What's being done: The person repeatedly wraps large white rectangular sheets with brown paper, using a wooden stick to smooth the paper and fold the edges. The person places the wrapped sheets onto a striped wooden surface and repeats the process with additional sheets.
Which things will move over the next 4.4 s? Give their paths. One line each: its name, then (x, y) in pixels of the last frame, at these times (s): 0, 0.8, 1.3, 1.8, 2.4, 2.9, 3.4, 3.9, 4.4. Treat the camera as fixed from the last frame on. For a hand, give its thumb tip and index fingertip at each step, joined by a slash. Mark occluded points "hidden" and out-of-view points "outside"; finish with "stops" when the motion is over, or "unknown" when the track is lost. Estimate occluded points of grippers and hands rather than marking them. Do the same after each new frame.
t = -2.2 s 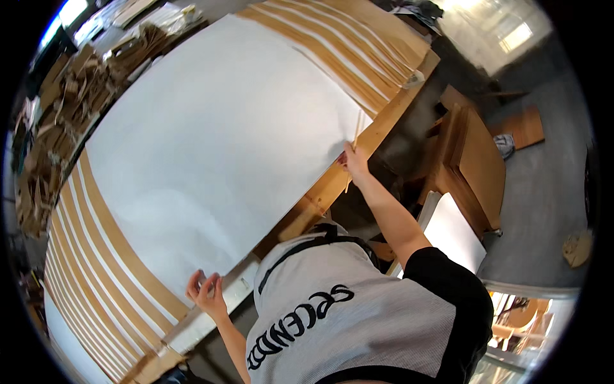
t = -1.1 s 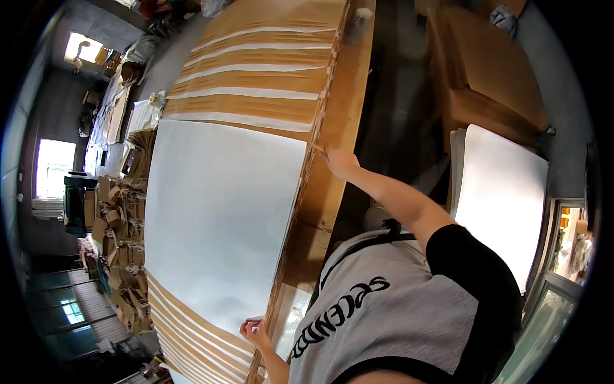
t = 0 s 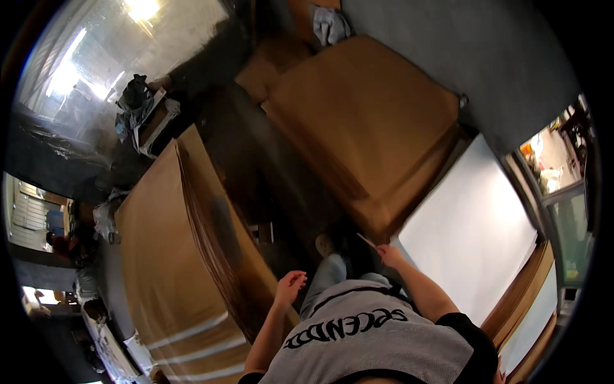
thin wooden stick: (370, 244) (298, 126) (331, 108) (328, 76) (349, 79) (356, 81) (355, 83) (351, 77) (349, 85)
left hand: (300, 278)/(302, 275) (244, 184)/(247, 185) (260, 117)/(263, 119) (253, 96)/(253, 99) (257, 93)/(259, 96) (277, 104)/(287, 102) (274, 101)/(286, 99) (290, 90)/(296, 88) (306, 88)/(308, 92)
right hand: (375, 250)/(375, 249) (308, 131)/(309, 135) (334, 112)/(335, 115) (329, 81)/(330, 80) (349, 83)/(349, 79) (350, 82)/(353, 83) (349, 85)/(350, 89) (348, 84)/(351, 79) (345, 91)/(351, 91)

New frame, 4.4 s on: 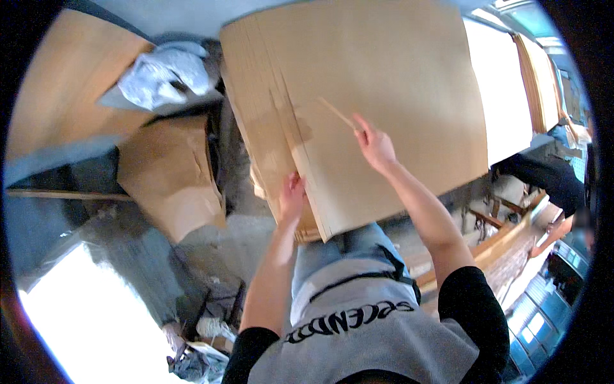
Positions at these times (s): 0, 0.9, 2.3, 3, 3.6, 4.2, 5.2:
thin wooden stick: (342, 116) (406, 204) (439, 182) (432, 182) (485, 164) hidden (307, 224)
bunch of brown paper sheets: (369, 101) (373, 134) (361, 135) (380, 131) (387, 118) (381, 111) (261, 135)
large white sheet: (499, 88) (499, 88) (499, 88) (499, 88) (499, 88) (496, 101) (396, 146)
left hand: (300, 180)/(298, 175) (354, 202)/(357, 203) (316, 217)/(321, 218) (313, 219)/(318, 222) (305, 224)/(310, 229) (311, 228)/(314, 233) (345, 224)/(348, 225)
right hand: (361, 133)/(356, 121) (400, 217)/(393, 218) (432, 180)/(430, 186) (423, 190)/(421, 200) (478, 171)/(478, 173) (488, 159)/(486, 158) (329, 229)/(328, 221)

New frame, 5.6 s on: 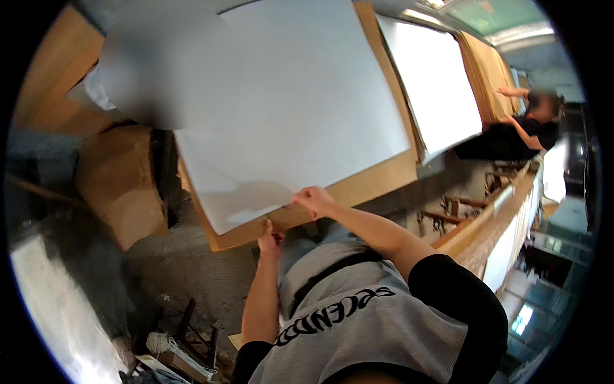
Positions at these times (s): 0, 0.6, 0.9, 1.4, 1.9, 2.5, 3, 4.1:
thin wooden stick: (286, 204) (360, 197) (385, 194) (392, 203) (385, 202) (377, 201) (379, 205) (552, 238)
bunch of brown paper sheets: (360, 187) (312, 202) (195, 189) (202, 185) (189, 174) (179, 131) (183, 134) (550, 215)
large white sheet: (283, 106) (278, 117) (290, 137) (303, 144) (301, 149) (311, 136) (319, 131) (550, 182)
left hand: (268, 221)/(273, 225) (265, 224)/(270, 227) (258, 234)/(262, 235) (235, 231)/(241, 232) (232, 235)/(237, 237) (221, 239)/(225, 243) (238, 232)/(246, 235) (580, 162)/(575, 152)
right hand: (297, 197)/(300, 202) (366, 154)/(366, 161) (390, 168)/(390, 171) (398, 178)/(396, 181) (408, 194)/(401, 197) (371, 196)/(367, 203) (372, 198)/(369, 202) (553, 233)/(549, 229)

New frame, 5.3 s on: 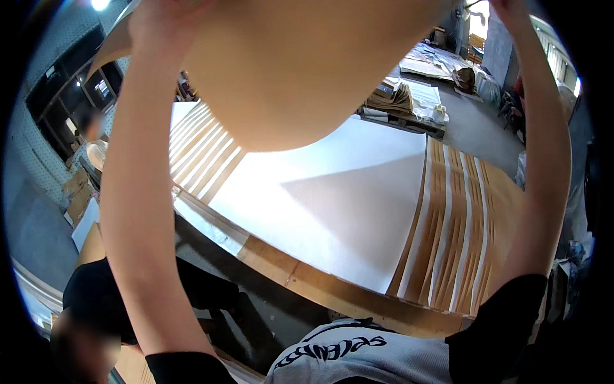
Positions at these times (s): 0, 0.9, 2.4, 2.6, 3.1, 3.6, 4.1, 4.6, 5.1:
bunch of brown paper sheets: (297, 62) (265, 153) (255, 162) (255, 161) (255, 164) (252, 155) (256, 161) (257, 155) (265, 147)
large white sheet: hidden (330, 179) (310, 188) (310, 188) (309, 186) (319, 175) (326, 202) (336, 209) (352, 201)
left hand: outside (262, 212)/(268, 216) (236, 212)/(239, 217) (237, 212)/(239, 219) (237, 213)/(239, 219) (260, 228)/(258, 222) (267, 235)/(267, 229) stops

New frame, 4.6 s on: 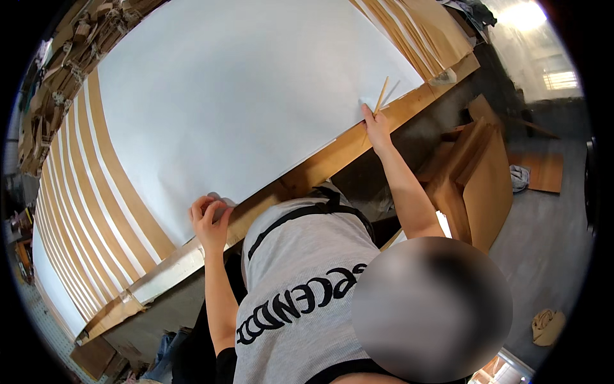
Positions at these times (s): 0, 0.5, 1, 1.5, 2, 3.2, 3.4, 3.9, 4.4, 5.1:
thin wooden stick: (377, 108) (378, 111) (384, 136) (408, 161) (427, 164) (485, 149) (493, 165) (493, 178) (501, 172) (499, 174)
bunch of brown paper sheets: (115, 173) (110, 155) (119, 154) (119, 154) hidden hidden hidden hidden hidden hidden
large white sheet: (245, 101) (247, 78) (258, 69) (258, 69) (258, 69) hidden hidden hidden hidden hidden
left hand: (228, 210)/(222, 207) (228, 211)/(222, 209) (233, 207)/(229, 200) (398, 126)/(398, 116) (441, 146)/(439, 146) (488, 107)/(486, 108) (491, 115)/(490, 117) (494, 133)/(494, 138) (492, 142)/(491, 143) (495, 146)/(494, 146)
right hand: (365, 105)/(361, 115) (366, 110)/(360, 119) (379, 123)/(371, 132) (409, 172)/(405, 174) (430, 173)/(424, 174) (485, 153)/(483, 153) (493, 166)/(492, 165) (494, 176)/(492, 178) (501, 171)/(499, 172) (499, 172)/(498, 173)

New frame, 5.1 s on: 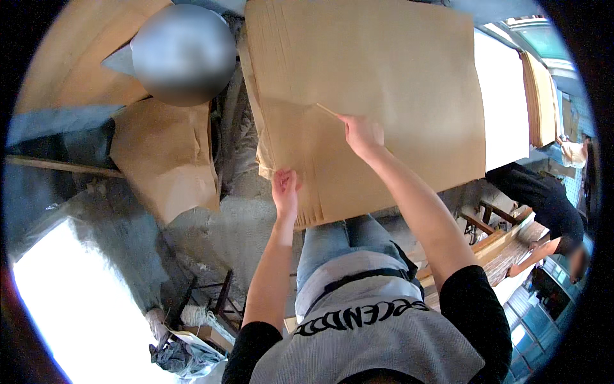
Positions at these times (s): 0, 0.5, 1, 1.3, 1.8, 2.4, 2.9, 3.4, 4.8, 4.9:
thin wooden stick: (336, 114) (367, 126) (414, 199) (435, 200) (444, 190) (435, 183) (433, 179) (447, 198) (382, 189) (358, 212)
bunch of brown paper sheets: (374, 101) (386, 126) (372, 124) (387, 117) (369, 103) (359, 104) (362, 117) (382, 112) (321, 68) (314, 68)
large white sheet: (503, 101) (503, 101) (503, 101) (503, 101) (503, 101) (503, 101) (503, 101) (503, 101) (449, 140) (434, 141)
left hand: (293, 174)/(288, 171) (307, 185)/(310, 180) (364, 191)/(366, 192) (344, 195)/(347, 198) (331, 208)/(334, 209) (335, 190)/(331, 191) (328, 193)/(330, 195) (325, 208)/(325, 208) (357, 209)/(359, 210) (360, 209)/(363, 209)
right hand: (346, 124)/(334, 115) (378, 136)/(373, 126) (406, 216)/(400, 213) (431, 188)/(429, 196) (436, 184)/(435, 192) (430, 180)/(427, 177) (425, 179)/(422, 186) (444, 196)/(441, 200) (387, 185)/(383, 171) (365, 206)/(357, 191)

